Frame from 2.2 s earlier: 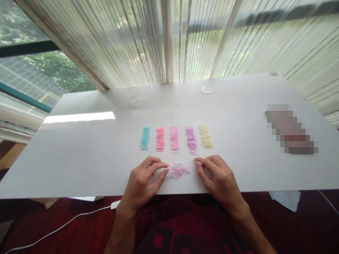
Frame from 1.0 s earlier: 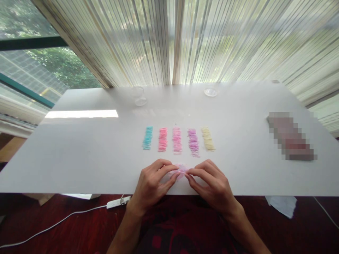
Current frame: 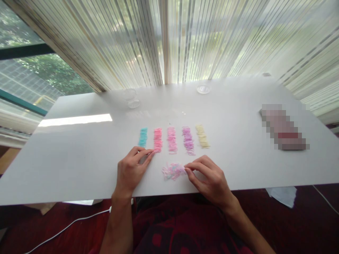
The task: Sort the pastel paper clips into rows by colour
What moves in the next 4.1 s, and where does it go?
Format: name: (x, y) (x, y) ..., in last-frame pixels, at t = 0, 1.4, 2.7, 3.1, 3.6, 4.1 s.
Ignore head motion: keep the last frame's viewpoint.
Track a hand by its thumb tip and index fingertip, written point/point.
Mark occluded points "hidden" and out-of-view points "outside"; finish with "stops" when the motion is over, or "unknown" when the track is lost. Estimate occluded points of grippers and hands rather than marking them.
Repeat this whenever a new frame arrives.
purple paper clip: (184, 167) (190, 155) (191, 155) hidden hidden hidden
light pink paper clip: hidden (165, 168) (162, 166) (172, 158) (171, 154) (175, 154)
left hand: (152, 152)/(153, 150) (161, 171)/(164, 170) (159, 170)/(161, 168) (168, 161)/(169, 159) (167, 157)/(169, 155) (172, 159)/(174, 158)
right hand: (189, 168)/(185, 170) (195, 160)/(191, 157) (194, 165)/(191, 166) stops

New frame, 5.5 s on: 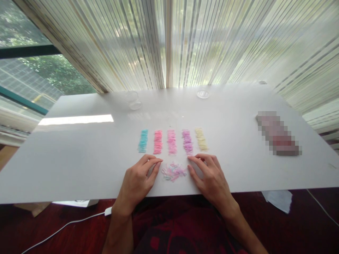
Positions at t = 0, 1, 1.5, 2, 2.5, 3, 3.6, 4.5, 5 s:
coral pink paper clip: hidden hidden (164, 166) (167, 168) (171, 169) (165, 165) (158, 156) hidden hidden
purple paper clip: hidden hidden hidden (172, 167) (187, 163) (191, 153) (190, 157) (190, 155) hidden
left hand: (158, 164)/(162, 162) (166, 173)/(169, 172) (161, 168)/(164, 167) (164, 172)/(168, 172) (168, 171)/(171, 171) (162, 167)/(164, 168) (155, 163)/(159, 158) (161, 166)/(163, 166) (165, 171)/(168, 170)
right hand: (191, 165)/(188, 157) (193, 167)/(191, 168) (193, 166)/(190, 168) (176, 174)/(172, 168) (188, 167)/(185, 168) (195, 154)/(192, 155) (192, 163)/(188, 164) (183, 170)/(181, 167) (177, 174)/(176, 174)

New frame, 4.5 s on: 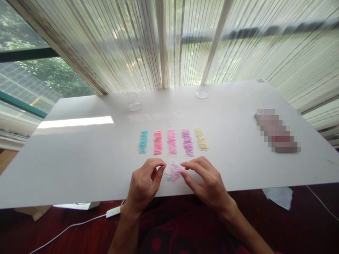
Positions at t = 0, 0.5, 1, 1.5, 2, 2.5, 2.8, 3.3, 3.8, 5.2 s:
light pink paper clip: hidden (173, 171) (173, 170) (172, 169) (172, 158) (174, 159) (172, 157) (173, 156) (173, 156) hidden
left hand: (162, 167)/(164, 167) (166, 172)/(169, 171) (166, 172)/(169, 172) (167, 172)/(168, 171) (167, 161)/(168, 158) (163, 164)/(169, 162) (163, 163)/(169, 158) (162, 165)/(168, 159) (160, 173)/(164, 170) (161, 170)/(164, 168)
right hand: (184, 171)/(181, 167) (177, 175)/(177, 174) (179, 172)/(176, 173) (179, 170)/(177, 173) (187, 164)/(183, 163) (185, 165)/(178, 163) (184, 164)/(177, 160) (185, 163)/(178, 159) (190, 168)/(183, 166) (177, 173)/(173, 168)

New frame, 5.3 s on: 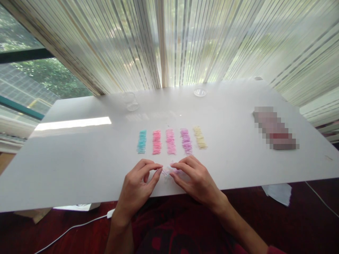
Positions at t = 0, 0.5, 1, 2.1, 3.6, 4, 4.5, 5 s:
yellow paper clip: hidden (175, 168) (204, 153) (202, 151) stops
right hand: (173, 172)/(170, 167) (179, 169)/(175, 168) (208, 155)/(204, 155) (204, 156)/(203, 152) (205, 155)/(203, 152) (199, 163)/(196, 158) (202, 159)/(201, 154) (204, 156)/(203, 152)

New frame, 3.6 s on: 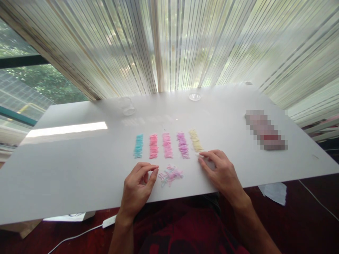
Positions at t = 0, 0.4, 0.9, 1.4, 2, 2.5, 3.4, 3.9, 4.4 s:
left hand: (156, 170)/(158, 169) (154, 170)/(156, 168) (154, 170)/(157, 168) (155, 170)/(157, 168) (155, 170)/(158, 169) (156, 171)/(158, 170) (165, 180)/(168, 177) (165, 178)/(167, 175) (164, 174)/(163, 168)
right hand: (201, 157)/(199, 155) (196, 166)/(193, 160) (198, 161)/(197, 156) (200, 158)/(199, 154) (199, 160)/(198, 158) (199, 158)/(198, 156) (177, 178)/(175, 177) (174, 173)/(173, 177) (175, 171)/(174, 174)

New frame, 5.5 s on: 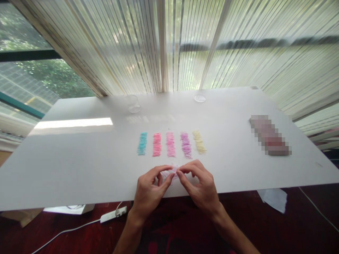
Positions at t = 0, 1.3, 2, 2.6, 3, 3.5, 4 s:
light pink paper clip: (174, 170) (166, 168) (168, 163) (173, 157) stops
light pink paper clip: (177, 171) (177, 159) (177, 161) (177, 160) (175, 163) (175, 159) (175, 159)
left hand: (172, 174)/(172, 169) (162, 171)/(164, 168) (164, 167)/(166, 164) (168, 159)/(171, 158) (168, 160)/(169, 160) stops
right hand: (179, 171)/(178, 173) (180, 160)/(178, 162) (181, 161)/(178, 162) (181, 162)/(178, 164) (178, 163)/(175, 168) (179, 161)/(175, 164) (180, 160)/(176, 166)

